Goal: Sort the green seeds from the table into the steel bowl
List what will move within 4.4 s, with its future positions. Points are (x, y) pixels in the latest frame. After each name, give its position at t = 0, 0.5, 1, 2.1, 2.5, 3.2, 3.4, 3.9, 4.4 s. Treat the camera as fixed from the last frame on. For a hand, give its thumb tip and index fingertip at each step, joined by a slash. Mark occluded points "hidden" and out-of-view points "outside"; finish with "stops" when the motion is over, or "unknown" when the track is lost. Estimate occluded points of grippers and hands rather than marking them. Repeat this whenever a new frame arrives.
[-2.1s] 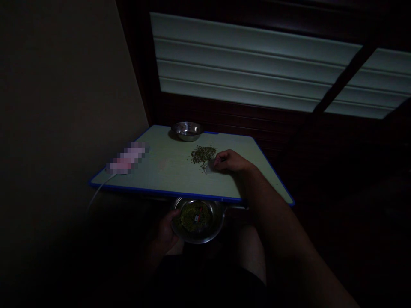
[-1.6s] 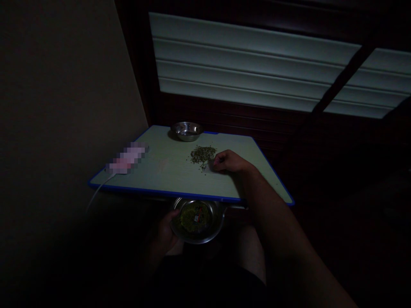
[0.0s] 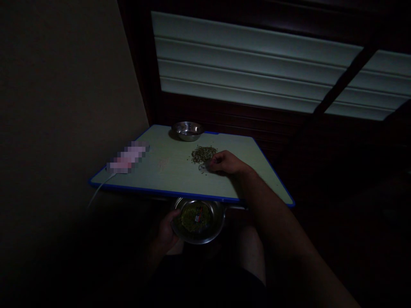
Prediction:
small clear plastic scraper: (204, 168) (201, 165) (207, 163) (211, 161) (212, 161) (208, 167) (210, 163) stops
right hand: (209, 170)/(213, 167) (208, 167)/(210, 166) (209, 166)/(213, 165) (215, 163)/(216, 162) (216, 164)/(216, 163) (213, 170)/(214, 167) (215, 166)/(216, 164) stops

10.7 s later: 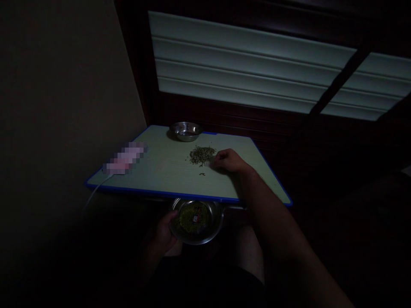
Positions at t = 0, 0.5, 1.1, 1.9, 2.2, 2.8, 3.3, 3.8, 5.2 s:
small clear plastic scraper: (210, 162) (207, 163) (209, 162) (207, 159) (207, 160) (206, 162) (205, 165) (200, 166) (191, 187)
right hand: (213, 164)/(216, 164) (211, 165)/(213, 165) (212, 164)/(216, 164) (211, 162)/(212, 162) (211, 163)/(213, 163) (211, 164)/(212, 164) (210, 167)/(212, 166) (206, 168)/(206, 167) (199, 189)/(198, 189)

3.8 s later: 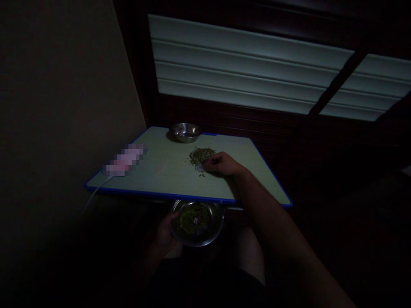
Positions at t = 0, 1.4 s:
small clear plastic scraper: (200, 167) (191, 188)
right hand: (206, 170)/(206, 168) (199, 191)/(198, 190)

